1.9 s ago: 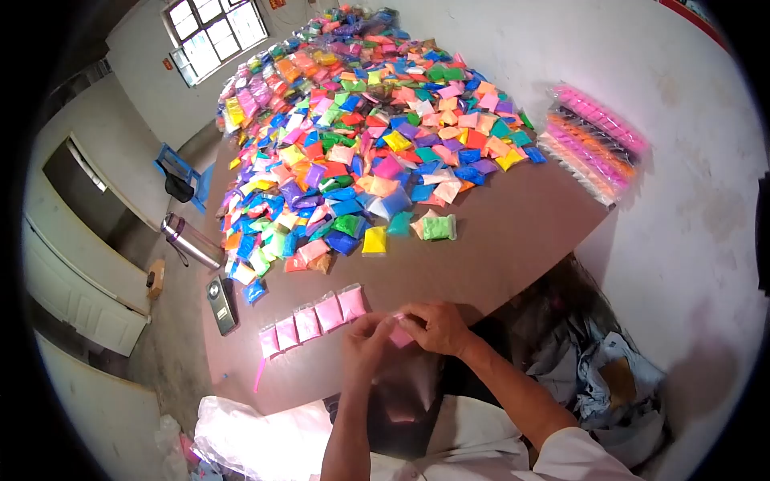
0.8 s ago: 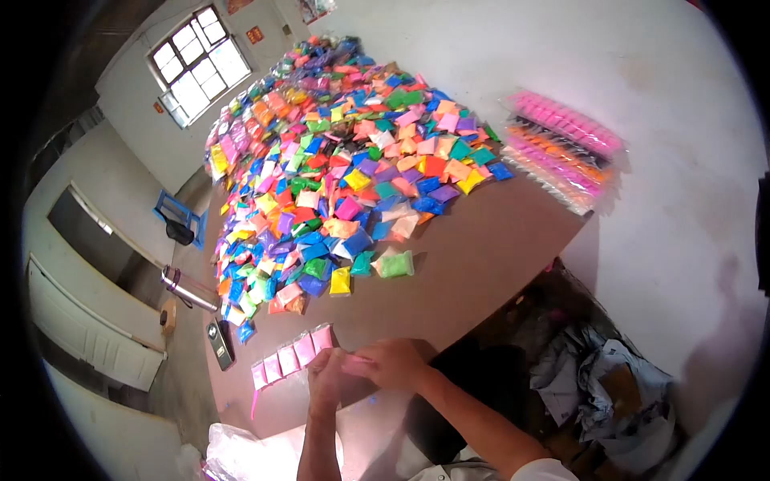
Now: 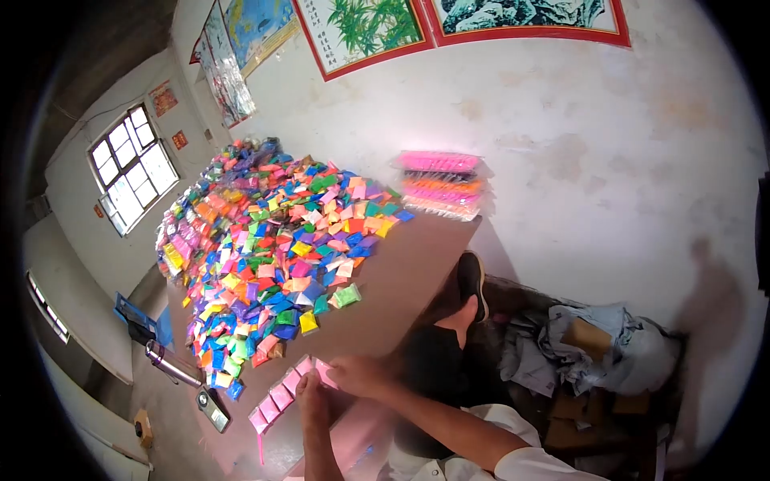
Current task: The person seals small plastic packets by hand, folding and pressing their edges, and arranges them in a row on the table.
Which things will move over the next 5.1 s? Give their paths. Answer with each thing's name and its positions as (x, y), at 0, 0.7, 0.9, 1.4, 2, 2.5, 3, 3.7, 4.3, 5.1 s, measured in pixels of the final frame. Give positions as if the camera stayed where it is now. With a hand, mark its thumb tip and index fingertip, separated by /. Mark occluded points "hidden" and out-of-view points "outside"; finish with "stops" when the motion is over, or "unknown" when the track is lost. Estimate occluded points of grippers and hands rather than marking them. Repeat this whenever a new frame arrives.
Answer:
small pink packet: (326, 374) (335, 372) (337, 366) (335, 360) (329, 363) (331, 363) (332, 366) (332, 363) (327, 357) (326, 357)
left hand: (314, 369)/(318, 380) (317, 368)/(321, 381) (318, 362)/(325, 374) (329, 371)/(333, 380) (336, 372)/(340, 371) (330, 365)/(333, 365) stops
right hand: (330, 372)/(335, 371) (342, 371)/(346, 372) (346, 368)/(349, 370) (344, 368)/(347, 367) (341, 373)/(342, 370) (333, 354)/(334, 356) (333, 359)/(334, 360) (333, 358)/(337, 358) (332, 356)/(332, 353) (335, 360)/(333, 354)

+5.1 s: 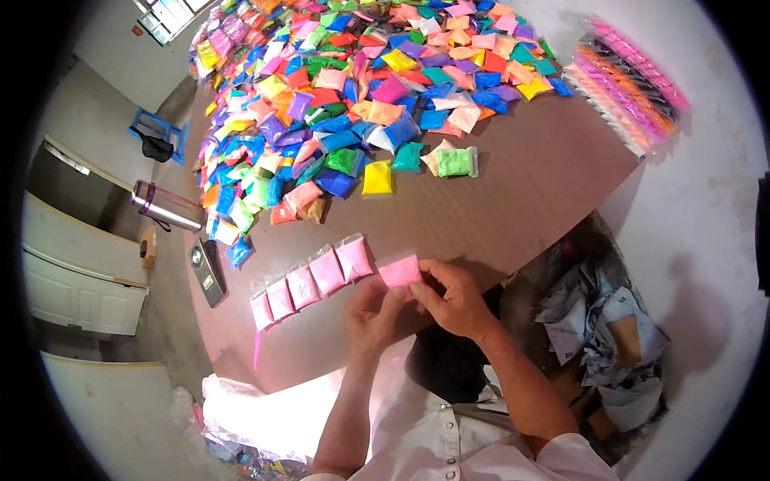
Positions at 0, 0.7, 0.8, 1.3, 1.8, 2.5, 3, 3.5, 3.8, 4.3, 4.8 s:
small pink packet: (399, 272) (402, 294) (405, 296) (411, 303) (408, 291) (398, 279) (395, 271) (402, 272) (404, 293) (404, 297) (395, 253)
left hand: (400, 288)/(399, 280) (393, 291)/(392, 285) (396, 290)/(398, 289) (401, 292)/(403, 290) (398, 289)/(401, 298) (393, 290)/(394, 283) (400, 290)/(400, 289) (398, 288)/(396, 282) (399, 293)/(400, 290) (390, 299)/(390, 288) (305, 335)/(296, 328)
right hand: (414, 287)/(413, 271) (411, 290)/(411, 283) (412, 289)/(412, 283) (413, 286)/(412, 283) (413, 279)/(417, 278) (414, 284)/(419, 278) (409, 286)/(415, 278) (417, 279)/(416, 273) (414, 286)/(413, 279) (408, 288)/(407, 278) (396, 244)/(404, 227)

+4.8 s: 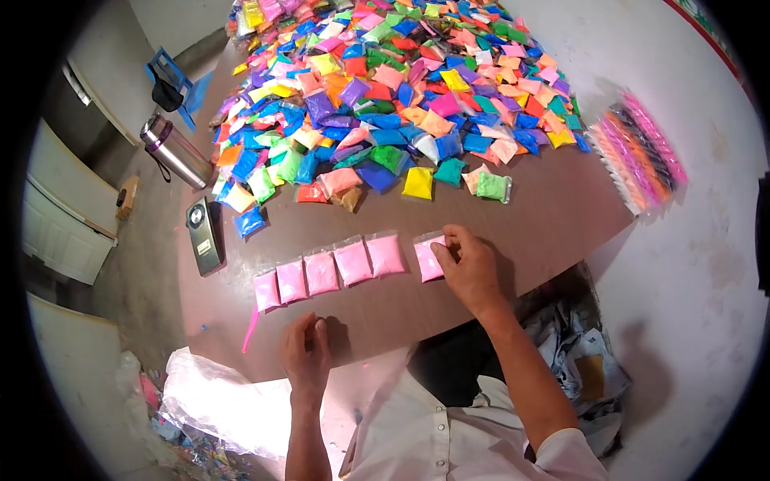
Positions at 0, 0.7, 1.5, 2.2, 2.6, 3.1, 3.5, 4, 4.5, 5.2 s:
small pink packet: (431, 256) (421, 248) stops
right hand: (436, 247)/(444, 234) (431, 270)/(424, 247) (427, 267)/(425, 237) (466, 248)/(459, 240) (465, 247)/(460, 241) (462, 249)/(455, 243) (465, 248)/(459, 244) (465, 247)/(460, 244) (462, 249)/(455, 244) (503, 215)/(497, 208)

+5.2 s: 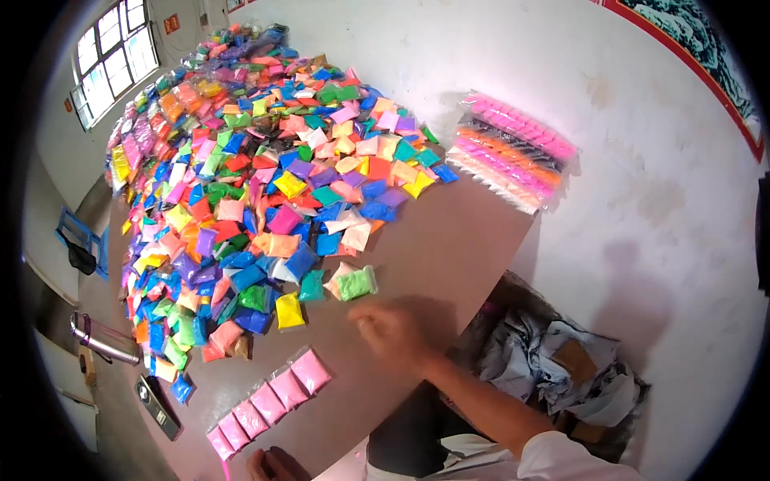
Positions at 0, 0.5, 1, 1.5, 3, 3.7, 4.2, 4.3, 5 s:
small pink packet: hidden hidden hidden (399, 196) (445, 357) (436, 355) (448, 355) (451, 352) (455, 350)
pink plastic knife: (226, 470) hidden hidden hidden (247, 468) (323, 455) (401, 389) (426, 373) (425, 339)

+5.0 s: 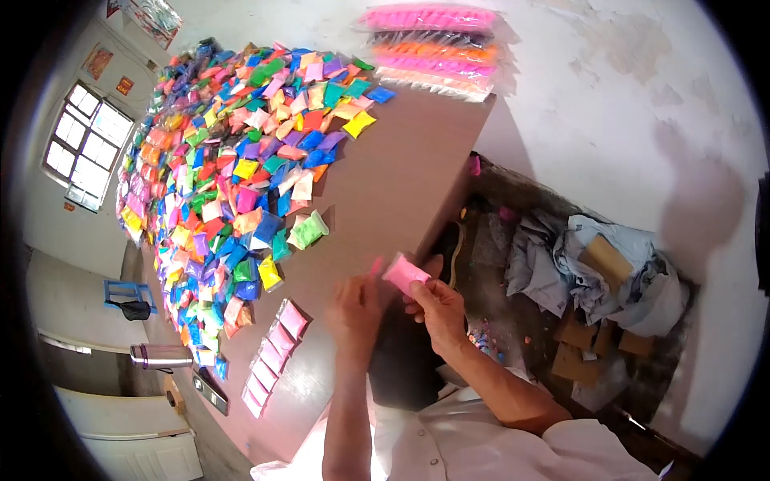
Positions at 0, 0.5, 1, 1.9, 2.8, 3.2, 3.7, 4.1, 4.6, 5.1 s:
small pink packet: (405, 274) (405, 273) (468, 263) (429, 308) (331, 377) (314, 374) (305, 374) (295, 371) (299, 362) (296, 363)
pink plastic knife: (377, 267) (386, 265) (395, 263) (337, 339) (279, 418) stops
left hand: (370, 281)/(368, 283) (390, 284)/(389, 288) (396, 276)/(392, 274) (328, 351)/(326, 349) (310, 381)/(315, 371) (299, 371)/(307, 369) (291, 367)/(300, 369) (284, 365)/(293, 364) (297, 362)/(303, 357) (291, 364)/(302, 363)
right hand: (414, 283)/(414, 295) (413, 284)/(411, 289) (478, 273)/(478, 280) (448, 310)/(445, 326) (343, 369)/(344, 387) (303, 372)/(306, 365) (299, 367)/(300, 366) (293, 356)/(297, 357) (294, 351)/(299, 350) (292, 352)/(299, 348)

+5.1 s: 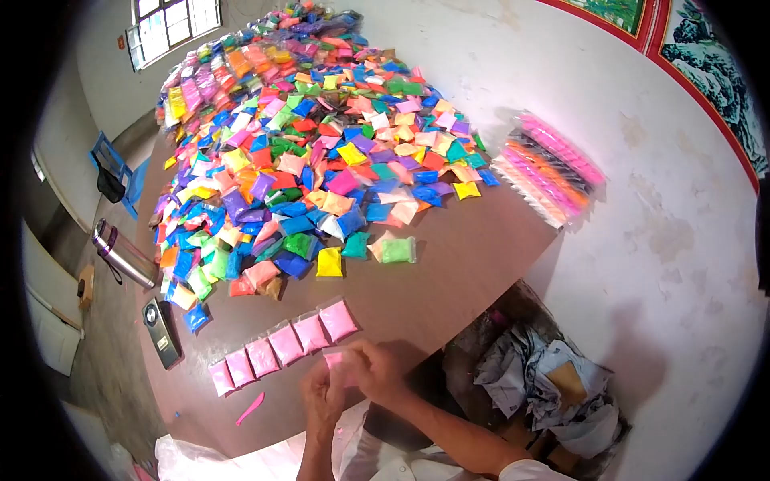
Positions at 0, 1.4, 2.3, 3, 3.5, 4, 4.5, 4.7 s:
left hand: (339, 364)/(344, 368) (339, 365)/(345, 361) (318, 362)/(325, 367) (334, 361)/(337, 361) (334, 363)/(338, 362) (337, 363)/(342, 360) (338, 367)/(341, 366) (345, 368)/(345, 373)
right hand: (346, 353)/(347, 352) (348, 354)/(348, 351) (336, 366)/(339, 359) (347, 359)/(343, 355) (344, 360)/(344, 356) (350, 354)/(348, 349) stops

